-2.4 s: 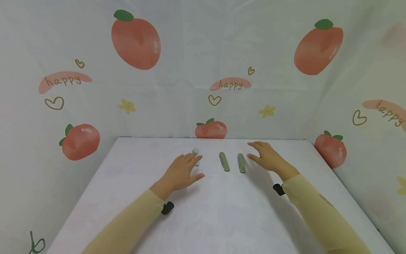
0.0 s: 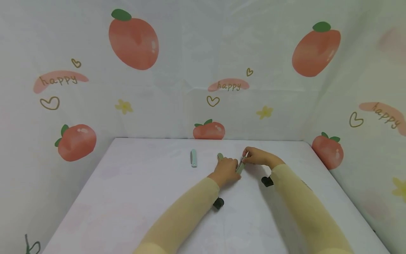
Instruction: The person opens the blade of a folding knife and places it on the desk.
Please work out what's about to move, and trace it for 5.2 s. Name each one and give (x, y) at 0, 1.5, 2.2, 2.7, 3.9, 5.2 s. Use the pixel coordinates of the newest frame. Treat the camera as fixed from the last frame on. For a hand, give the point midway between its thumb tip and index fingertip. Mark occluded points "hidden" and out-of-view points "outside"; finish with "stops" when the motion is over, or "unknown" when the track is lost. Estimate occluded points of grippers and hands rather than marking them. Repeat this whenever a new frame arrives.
olive green folding knife: (241, 165) (237, 180) (232, 177) (229, 171) (231, 183) (231, 167)
left hand: (236, 174) (235, 179) (226, 171) (214, 163) (211, 175) (210, 168)
right hand: (242, 160) (241, 171) (244, 171) (245, 173) (244, 179) (247, 168)

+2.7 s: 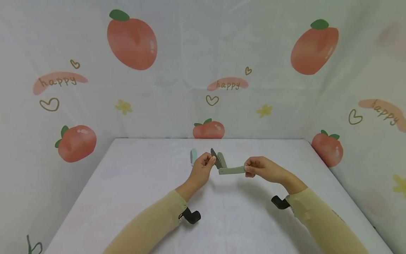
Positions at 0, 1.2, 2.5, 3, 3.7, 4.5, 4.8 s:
olive green folding knife: (229, 170) (231, 182) (231, 166) (231, 175) (237, 178) (243, 181) (243, 182)
left hand: (213, 162) (211, 174) (210, 167) (210, 178) (215, 180) (215, 163) (218, 160)
right hand: (244, 172) (244, 177) (247, 167) (249, 177) (253, 179) (259, 183) (259, 183)

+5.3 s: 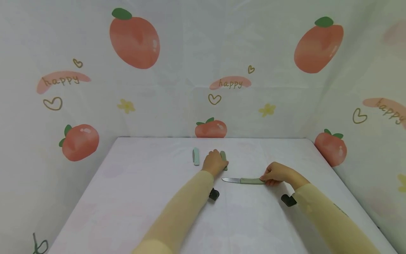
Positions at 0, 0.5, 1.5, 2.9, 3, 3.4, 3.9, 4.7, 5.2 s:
olive green folding knife: (225, 160) (225, 160) (232, 165) (226, 181) (225, 181) (225, 180) stops
left hand: (221, 160) (220, 164) (228, 171) (226, 181) (225, 180) (223, 176) (213, 171) (207, 172) (206, 172)
right hand: (263, 182) (261, 178) (241, 161) (228, 173) (229, 173) (231, 172) (237, 173) stops

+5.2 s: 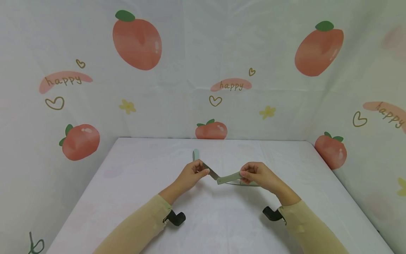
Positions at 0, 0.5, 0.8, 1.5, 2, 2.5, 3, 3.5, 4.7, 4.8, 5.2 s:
olive green folding knife: (225, 179) (224, 185) (223, 188) (223, 182) (222, 171) (222, 171) (222, 179) (221, 184) (221, 192) stops
left hand: (206, 173) (205, 178) (204, 181) (203, 178) (201, 172) (201, 172) (202, 183) (200, 187) (195, 160) (194, 158) (192, 155)
right hand: (240, 177) (238, 180) (237, 184) (238, 179) (238, 172) (238, 172) (239, 181) (238, 187) (238, 194) stops

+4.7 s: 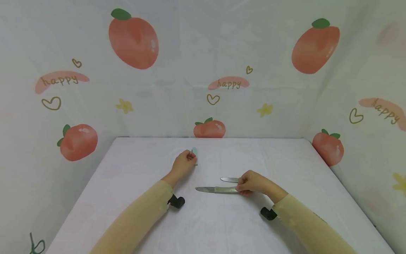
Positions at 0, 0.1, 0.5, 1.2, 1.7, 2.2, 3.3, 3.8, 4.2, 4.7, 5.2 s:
light blue folding knife: (195, 156) (195, 156) (195, 157) (195, 156) (195, 159) (197, 159) (210, 169) (210, 175) (210, 180) (210, 178) (210, 175)
left hand: (193, 159) (192, 156) (191, 154) (191, 157) (192, 161) (194, 160) (209, 171) (209, 175) (209, 177) (206, 173) (199, 167)
right hand: (237, 192) (237, 192) (238, 192) (240, 185) (234, 173) (226, 163) (213, 161) (212, 166) (211, 169) (214, 168) (219, 165)

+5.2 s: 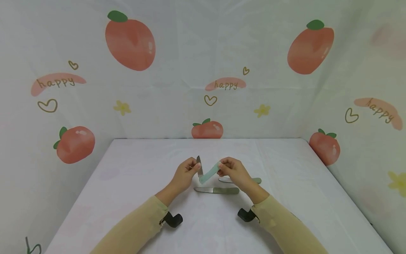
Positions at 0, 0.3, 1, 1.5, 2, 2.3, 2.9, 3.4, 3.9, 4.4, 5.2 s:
light blue folding knife: (207, 176) (207, 173) (209, 183) (210, 187) (211, 185) (212, 175) (208, 164) (208, 167) (204, 170) (200, 174) (193, 177)
left hand: (197, 168) (192, 166) (194, 174) (194, 181) (193, 180) (192, 173) (190, 165) (190, 170) (185, 172) (178, 173) (170, 177)
right hand: (216, 166) (219, 167) (218, 176) (218, 179) (219, 175) (222, 168) (222, 161) (221, 164) (217, 169) (213, 175) (206, 178)

